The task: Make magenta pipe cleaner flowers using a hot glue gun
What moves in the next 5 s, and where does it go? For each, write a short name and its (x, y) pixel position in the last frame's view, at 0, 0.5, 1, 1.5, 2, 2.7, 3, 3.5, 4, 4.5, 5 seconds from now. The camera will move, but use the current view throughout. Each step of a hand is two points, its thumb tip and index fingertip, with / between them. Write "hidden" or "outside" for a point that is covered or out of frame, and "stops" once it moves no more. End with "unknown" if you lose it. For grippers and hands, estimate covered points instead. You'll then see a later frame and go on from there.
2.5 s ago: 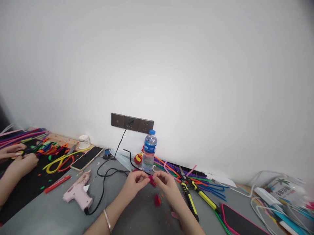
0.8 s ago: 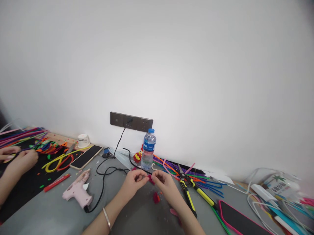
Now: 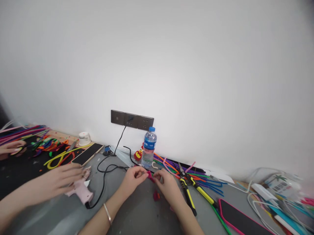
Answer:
small magenta pipe cleaner petal: (153, 180) (155, 179) (155, 171) (157, 171) (154, 174) (156, 170) (156, 169) (156, 171) (153, 180) (154, 183) (154, 184)
right hand: (157, 178)/(154, 179) (158, 179)/(155, 181) (155, 173)/(153, 168) (156, 174)/(156, 169) (156, 171)/(157, 173) (155, 172)/(156, 170) (157, 169)/(156, 171) (155, 171)/(157, 174) (158, 181)/(156, 182) (159, 179)/(155, 181) (160, 180)/(157, 182)

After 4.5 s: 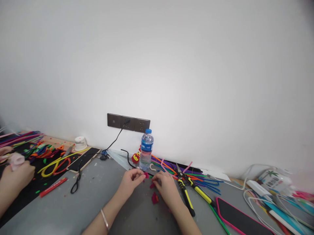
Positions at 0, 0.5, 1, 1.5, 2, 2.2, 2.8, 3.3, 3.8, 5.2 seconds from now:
pink hot glue gun: (17, 161) (17, 161) (17, 161) (17, 161) (17, 161) (17, 161) (17, 161) (17, 161) (17, 161) (154, 160)
magenta pipe cleaner flower: (146, 175) (147, 175) (147, 175) (146, 175) (146, 175) (147, 175) (147, 177) (151, 181) (153, 182) (144, 171)
left hand: (146, 175)/(144, 179) (145, 175)/(143, 179) (145, 175)/(143, 179) (146, 175)/(143, 179) (146, 175)/(143, 179) (145, 175)/(143, 180) (148, 177)/(145, 181) (150, 180)/(148, 184) (152, 181)/(149, 185) (143, 172)/(142, 174)
right hand: (157, 181)/(153, 184) (159, 182)/(155, 184) (158, 174)/(156, 172) (160, 179)/(156, 179) (155, 186)/(152, 188) (156, 186)/(152, 189) (162, 172)/(164, 176) (89, 217)/(91, 213) (54, 203)/(59, 192) (151, 174)/(153, 175)

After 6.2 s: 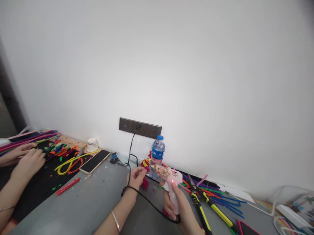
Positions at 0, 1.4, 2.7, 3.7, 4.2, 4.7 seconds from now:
pink hot glue gun: (170, 179) (170, 180) (171, 181) (164, 181) (82, 203) (85, 203)
magenta pipe cleaner flower: (147, 170) (148, 171) (148, 170) (157, 181) (162, 188) (160, 184)
left hand: (146, 169)/(145, 171) (149, 171)/(147, 173) (147, 168)/(145, 171) (154, 176)/(151, 180) (161, 187)/(158, 191) unknown
right hand: (174, 182)/(164, 189) (175, 180)/(162, 188) (175, 180)/(164, 189) (165, 188)/(156, 204) (95, 207)/(93, 198) (139, 187)/(135, 188)

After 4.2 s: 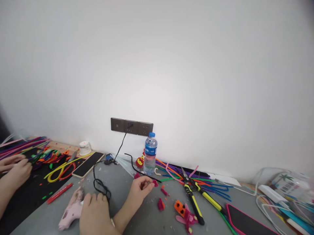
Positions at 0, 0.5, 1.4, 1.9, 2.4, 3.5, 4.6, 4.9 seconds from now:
magenta pipe cleaner flower: (156, 183) (153, 181) (149, 176) (151, 179) stops
small magenta pipe cleaner petal: (164, 192) (164, 192) (163, 179) (156, 177) (155, 179) (155, 181) stops
right hand: (89, 210)/(87, 202) (132, 185)/(128, 187) (162, 179)/(163, 182) (156, 176)/(158, 182) (155, 177)/(157, 183) stops

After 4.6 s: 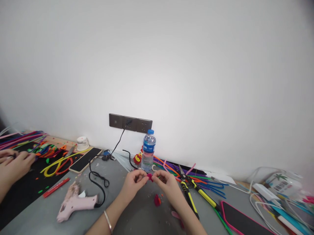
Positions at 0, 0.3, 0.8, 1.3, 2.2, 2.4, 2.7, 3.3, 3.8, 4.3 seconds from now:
pink hot glue gun: (75, 203) (75, 203) (75, 203) (75, 203) (75, 203) (75, 203) (70, 201) (161, 160) (164, 170) (161, 170)
magenta pipe cleaner flower: (150, 176) (150, 176) (149, 174) (149, 175) (148, 173) (148, 172) (148, 173) (141, 165) stops
left hand: (149, 177)/(146, 181) (149, 177)/(146, 181) (147, 175)/(145, 179) (147, 175)/(146, 179) (147, 173)/(144, 176) (146, 172)/(145, 175) (146, 172)/(145, 174) (140, 166)/(140, 168) (137, 164)/(137, 165) (138, 165)/(137, 167)
right hand: (152, 176)/(153, 181) (153, 176)/(153, 181) (152, 177)/(153, 181) (152, 178)/(153, 183) (121, 195)/(120, 201) (72, 226)/(78, 206) (85, 204)/(83, 197) (157, 168)/(155, 176) (165, 172)/(156, 178) (164, 173)/(156, 181)

